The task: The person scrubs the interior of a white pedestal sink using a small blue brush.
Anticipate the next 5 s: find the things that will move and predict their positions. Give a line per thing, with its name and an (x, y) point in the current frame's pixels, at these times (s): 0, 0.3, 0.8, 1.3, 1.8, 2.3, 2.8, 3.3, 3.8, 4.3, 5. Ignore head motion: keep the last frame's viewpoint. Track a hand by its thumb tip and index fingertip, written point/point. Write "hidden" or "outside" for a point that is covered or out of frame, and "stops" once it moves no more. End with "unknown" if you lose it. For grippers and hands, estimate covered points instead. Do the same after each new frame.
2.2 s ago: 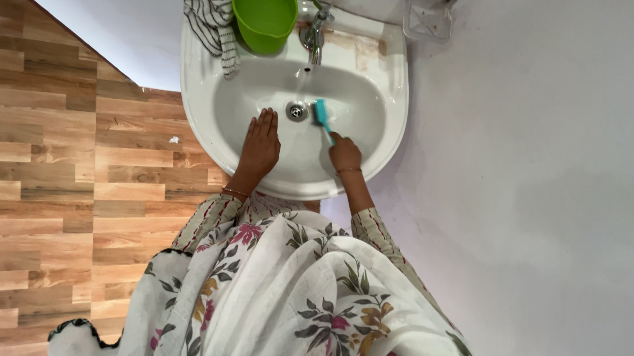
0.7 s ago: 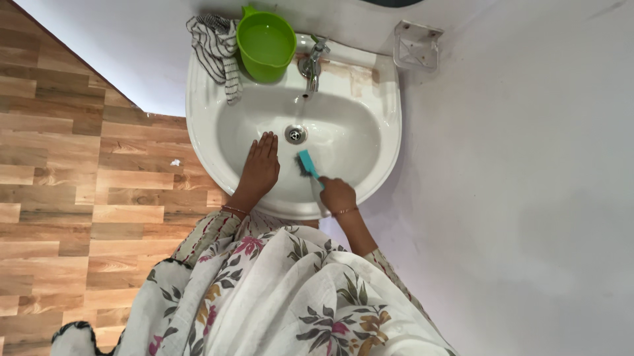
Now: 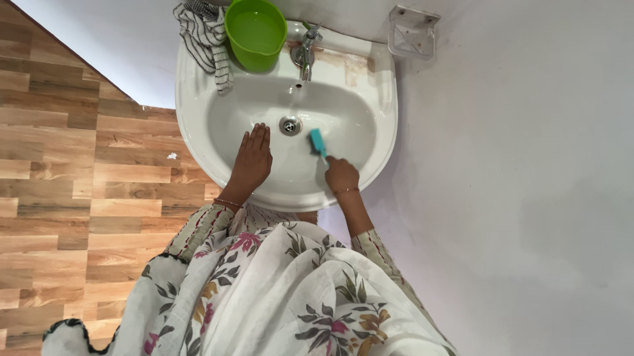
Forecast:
small turquoise scrub brush: (321, 150) (326, 144) (328, 140) (331, 120) (345, 76) (365, 76) (362, 76) (359, 92) (383, 95) (380, 85) (337, 67)
left hand: (268, 152)/(267, 129) (268, 150)/(266, 127) (270, 151)/(271, 127) (288, 132)/(294, 109) (308, 107)/(314, 83) (308, 104)/(313, 78) (307, 104)/(312, 77) (305, 105)/(309, 77) (305, 105)/(308, 77) (302, 108)/(306, 80) (300, 112)/(302, 83)
right hand: (333, 169)/(326, 158) (337, 164)/(330, 153) (338, 162)/(333, 150) (342, 151)/(340, 134) (352, 113)/(352, 95) (366, 109)/(365, 91) (369, 106)/(365, 90) (371, 118)/(364, 104) (393, 126)/(387, 110) (389, 118)/(384, 101) (345, 105)/(342, 86)

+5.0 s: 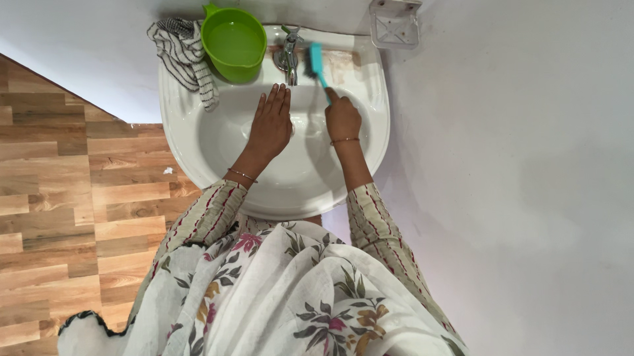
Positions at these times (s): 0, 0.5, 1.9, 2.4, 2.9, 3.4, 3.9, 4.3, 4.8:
small turquoise scrub brush: (320, 71) (307, 78) (307, 100) (307, 96) (312, 107) (293, 117) (298, 149) (311, 155) (318, 142)
left hand: (288, 120)/(286, 91) (288, 118)/(286, 91) (284, 120)/(282, 91) (280, 121)/(277, 93) (275, 128)/(270, 102) (270, 133)/(265, 107) (272, 145)/(269, 121) (272, 166)/(269, 142) (271, 167)/(267, 144)
right hand: (332, 108)/(327, 90) (326, 109)/(318, 93) (343, 117)/(325, 109) (344, 109)/(326, 103) (346, 117)/(331, 113) (325, 126)/(309, 122) (323, 160)/(314, 151) (330, 170)/(321, 159) (329, 170)/(326, 151)

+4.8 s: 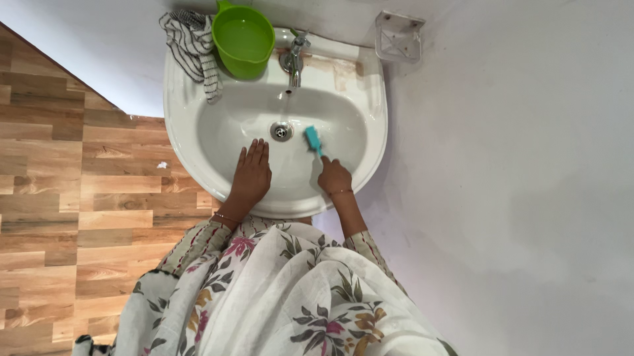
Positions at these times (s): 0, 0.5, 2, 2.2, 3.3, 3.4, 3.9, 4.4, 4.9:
small turquoise scrub brush: (316, 146) (284, 165) (285, 175) (278, 165) (264, 107) (270, 106) (254, 101) (260, 134) (281, 169)
left hand: (267, 167)/(265, 144) (265, 160)/(262, 137) (262, 155)/(255, 133) (264, 156)/(255, 133) (261, 156)/(253, 132) (262, 156)/(253, 133) (261, 157)/(254, 134) (262, 156)/(255, 133) (267, 158)/(261, 134)
right hand: (325, 174)/(323, 156) (308, 185)/(298, 173) (310, 184)/(305, 174) (298, 175)/(293, 164) (300, 117)/(289, 111) (305, 117)/(293, 110) (300, 112)/(284, 105) (291, 153)/(284, 142) (307, 182)/(302, 172)

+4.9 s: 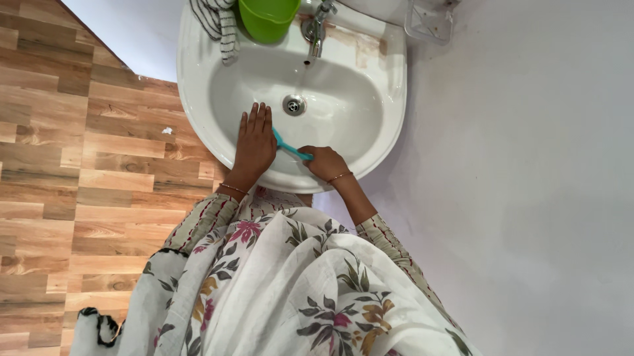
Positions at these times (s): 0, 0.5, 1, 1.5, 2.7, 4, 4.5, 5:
small turquoise scrub brush: (284, 146) (315, 146) (358, 122) (355, 135) (299, 151) (294, 143) (308, 135) (324, 124)
left hand: (271, 135)/(267, 108) (273, 136)/(269, 113) (272, 136)/(268, 112) (271, 134)/(267, 110) (292, 145)/(290, 120) (286, 144)/(283, 117) stops
right hand: (310, 163)/(306, 152) (337, 160)/(327, 151) (365, 143)/(364, 144) (372, 149)/(371, 148) (322, 167)/(313, 155) (315, 161)/(309, 153) (325, 153)/(318, 146) (331, 146)/(325, 137)

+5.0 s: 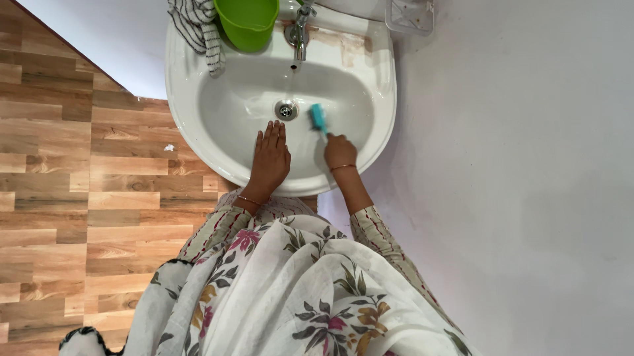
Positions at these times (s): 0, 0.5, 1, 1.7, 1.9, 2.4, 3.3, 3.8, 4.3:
small turquoise scrub brush: (322, 126) (322, 126) (319, 136) (299, 146) (310, 134) (290, 143) (298, 134) (281, 148) (283, 151)
left hand: (285, 150)/(281, 125) (285, 150)/(282, 126) (285, 150)/(281, 125) (284, 149)/(280, 126) (283, 147)/(277, 124) (269, 144)/(262, 121) stops
right hand: (330, 146)/(324, 138) (331, 146)/(327, 138) (330, 158)/(330, 143) (320, 161)/(315, 156) (324, 149)/(320, 145) (307, 159)/(304, 154) (313, 151)/(311, 147) (297, 164)/(301, 158) (304, 162)/(304, 156)

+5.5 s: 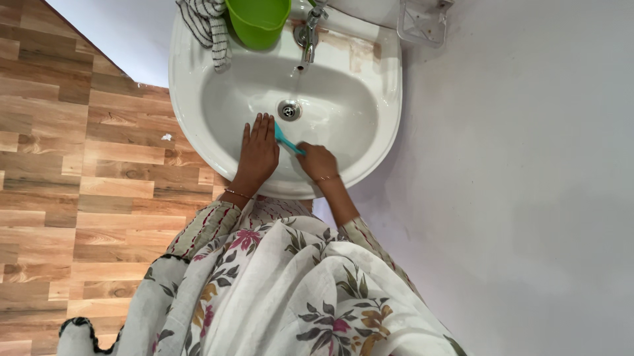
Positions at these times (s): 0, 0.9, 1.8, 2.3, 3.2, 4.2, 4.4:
small turquoise scrub brush: (285, 141) (298, 127) (328, 129) (339, 126) (335, 136) (319, 151) (305, 147)
right hand: (298, 156)/(299, 151) (310, 148)/(310, 143) (334, 148)/(336, 144) (349, 145)/(349, 140) (344, 153)/(346, 149) (336, 168)/(333, 161) (322, 162)/(322, 156)

